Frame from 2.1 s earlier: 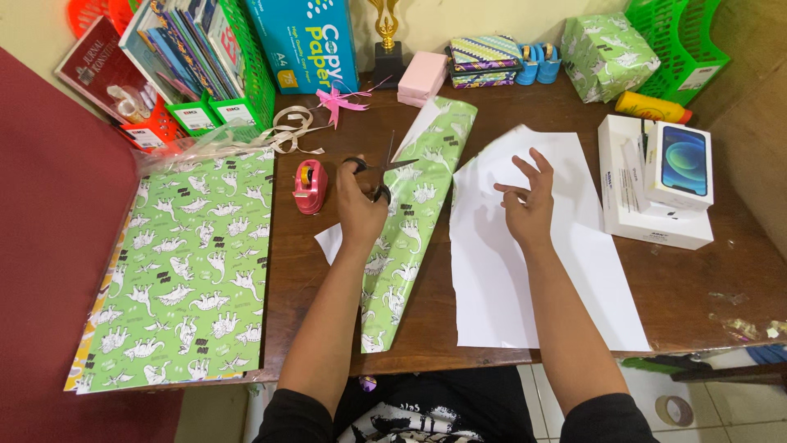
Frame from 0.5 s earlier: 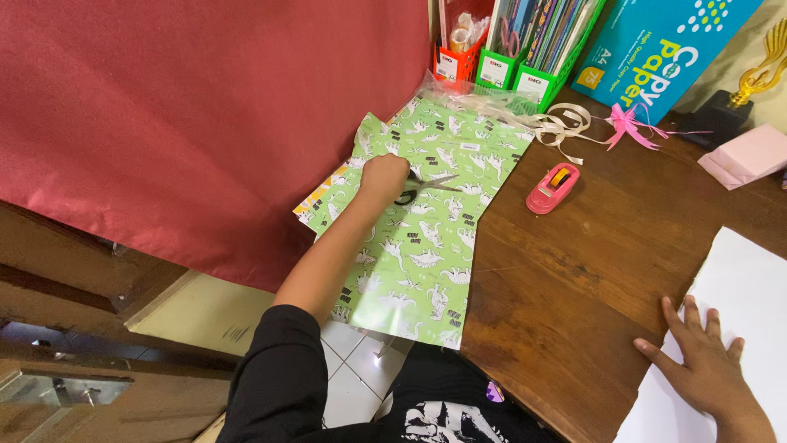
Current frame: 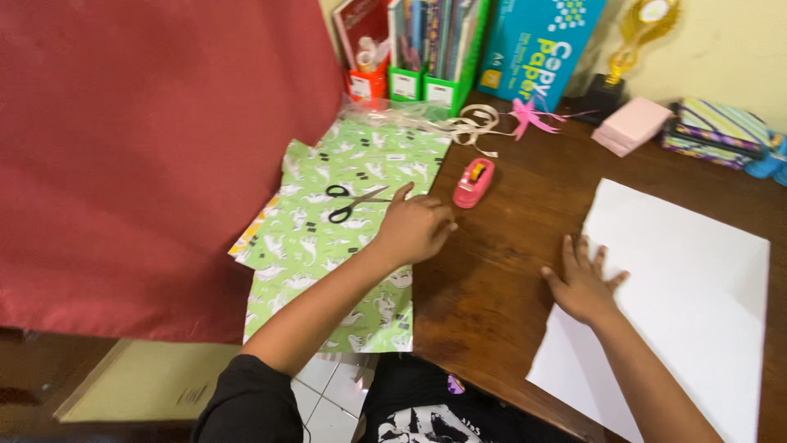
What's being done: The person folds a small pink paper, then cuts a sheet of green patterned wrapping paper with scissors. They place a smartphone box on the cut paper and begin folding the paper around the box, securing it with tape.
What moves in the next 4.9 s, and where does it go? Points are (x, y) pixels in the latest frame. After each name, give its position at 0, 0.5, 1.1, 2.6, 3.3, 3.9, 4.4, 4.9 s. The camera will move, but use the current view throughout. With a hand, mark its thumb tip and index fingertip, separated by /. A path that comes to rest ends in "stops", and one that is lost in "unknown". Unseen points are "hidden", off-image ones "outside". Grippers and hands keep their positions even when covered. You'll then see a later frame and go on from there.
cut wrapping paper sheet with white back: (664, 314) (604, 308) (588, 289) (570, 273) (571, 274) (590, 273) stops
left hand: (450, 228)/(446, 224) (570, 277)/(575, 256) (545, 260)/(527, 219) (531, 247)/(519, 212) (530, 266)/(546, 259) (560, 271)/(573, 272) (603, 301)/(614, 299) (651, 314)/(659, 302)
right hand: (543, 269)/(570, 236) (599, 277)/(631, 258) (607, 290)/(635, 257) (614, 294)/(619, 267) (618, 299)/(624, 295) (759, 296)/(764, 302) outside outside

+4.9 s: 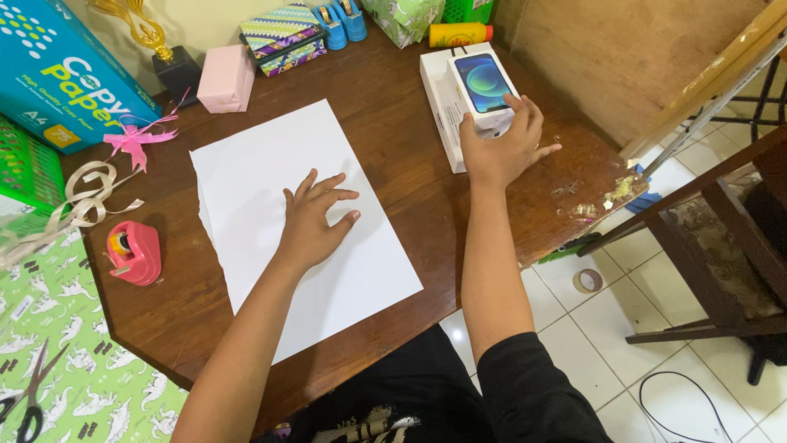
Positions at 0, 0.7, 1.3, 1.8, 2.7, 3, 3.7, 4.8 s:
cut wrapping paper sheet with white back: (299, 225) (299, 225) (299, 225) (264, 218) (268, 213) (268, 213) (268, 213) (263, 205)
smartphone box: (484, 87) (292, 216) (285, 236) (284, 243) (292, 256) (289, 248) (281, 253) (275, 253)
left hand: (356, 216)/(356, 202) (260, 214)/(239, 200) (278, 262)/(232, 227) (273, 270)/(236, 232) (306, 310)/(295, 253) (324, 304)/(315, 281) (316, 297)/(311, 300) (266, 297)/(258, 278)
right hand: (468, 119)/(506, 96) (328, 229)/(316, 182) (315, 261)/(294, 206) (321, 273)/(307, 216) (331, 280)/(307, 221) (326, 270)/(305, 213) (317, 272)/(291, 210) (327, 247)/(319, 246)

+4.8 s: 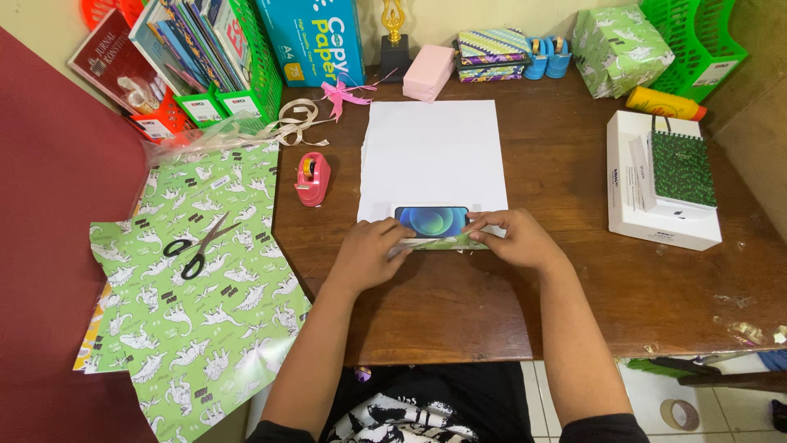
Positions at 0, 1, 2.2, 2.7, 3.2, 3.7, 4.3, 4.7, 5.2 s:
smartphone box: (432, 223) (431, 221) (428, 208) (428, 210) (429, 230) (428, 223) (428, 205) stops
left hand: (407, 255)/(409, 236) (414, 274)/(400, 255) (375, 212)/(367, 204) (395, 226)/(379, 187) (391, 238)/(393, 208) (394, 237)/(386, 235) (387, 224)/(380, 227) (385, 216)/(378, 217) (390, 214)/(388, 199)
right hand: (473, 238)/(467, 234) (470, 225)/(474, 222) (464, 225)/(466, 197) (460, 225)/(463, 198) (464, 234)/(463, 215) (461, 217)/(466, 204) (478, 203)/(476, 198) (479, 219)/(476, 190) (475, 222)/(478, 196)

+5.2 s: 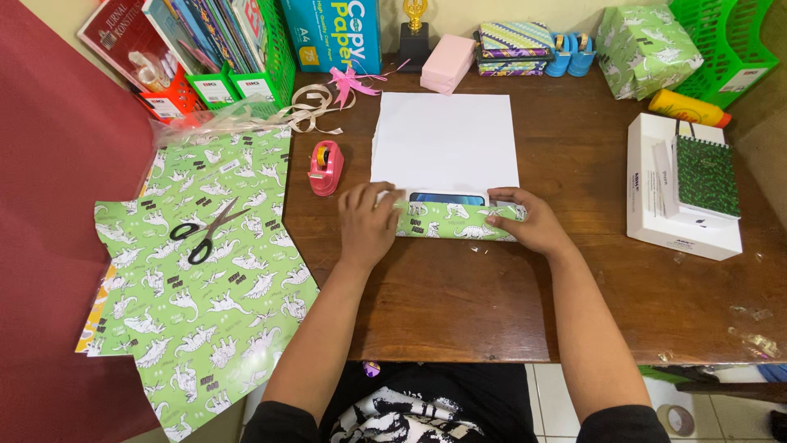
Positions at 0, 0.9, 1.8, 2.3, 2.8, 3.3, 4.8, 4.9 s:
left hand: (402, 210)/(400, 194) (420, 232)/(418, 218) (388, 215)/(389, 200) (434, 245)/(441, 220) (424, 229)/(414, 203) (409, 217)/(400, 200) (394, 216)/(394, 207) (394, 215)/(394, 207)
right hand: (487, 222)/(491, 195) (468, 223)/(476, 201) (463, 221)/(465, 194) (463, 224)/(463, 211) (464, 221)/(471, 192) (468, 218)/(470, 194) (475, 213)/(481, 198) (476, 212)/(481, 198)

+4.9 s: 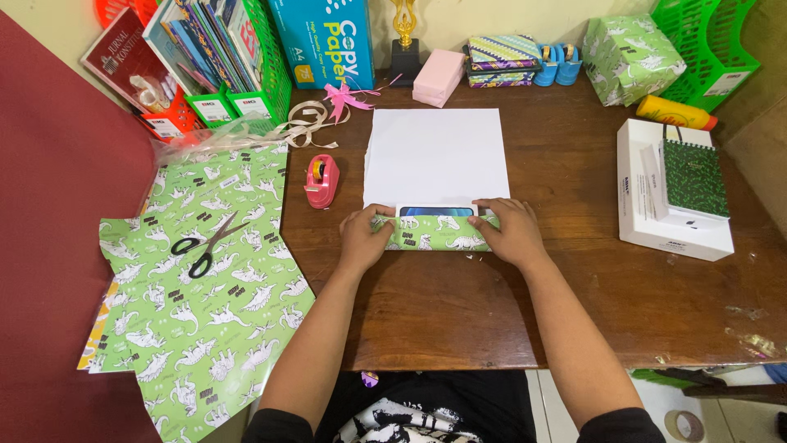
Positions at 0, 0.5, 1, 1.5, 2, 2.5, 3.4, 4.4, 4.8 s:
left hand: (391, 224)/(390, 216) (384, 221)/(374, 212) (438, 262)/(447, 229) (428, 245)/(426, 221) (424, 240)/(415, 218) (423, 239)/(410, 223) (427, 244)/(403, 224) (399, 231)/(398, 197) (392, 227)/(399, 206)

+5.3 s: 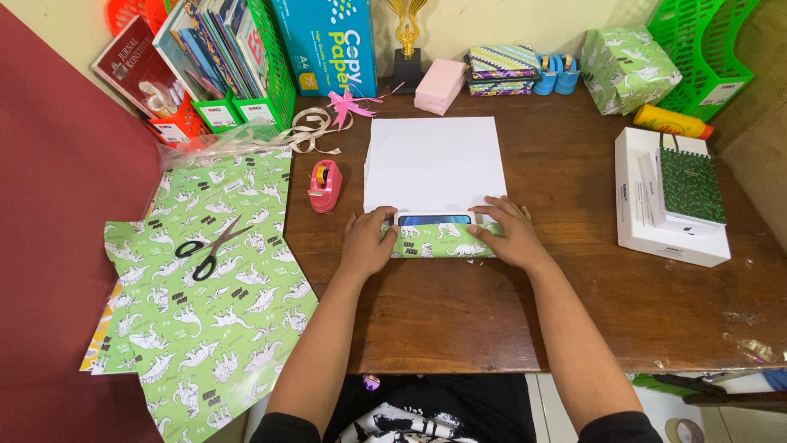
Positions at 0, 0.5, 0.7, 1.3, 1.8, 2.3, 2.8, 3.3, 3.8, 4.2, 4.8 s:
left hand: (394, 228)/(392, 212) (396, 225)/(396, 210) (396, 226)/(397, 209) (396, 230)/(381, 211) (400, 226)/(385, 203) (395, 229)/(396, 202) (394, 227)/(396, 205) (394, 227)/(389, 203) (394, 224)/(381, 201) (392, 218)/(389, 200) (442, 259)/(444, 223)
right hand: (469, 228)/(472, 212) (469, 231)/(474, 216) (468, 231)/(474, 216) (468, 230)/(472, 216) (471, 226)/(475, 213) (469, 227)/(472, 213) (470, 226)/(471, 211) (468, 227)/(464, 220) (454, 238)/(466, 224) stops

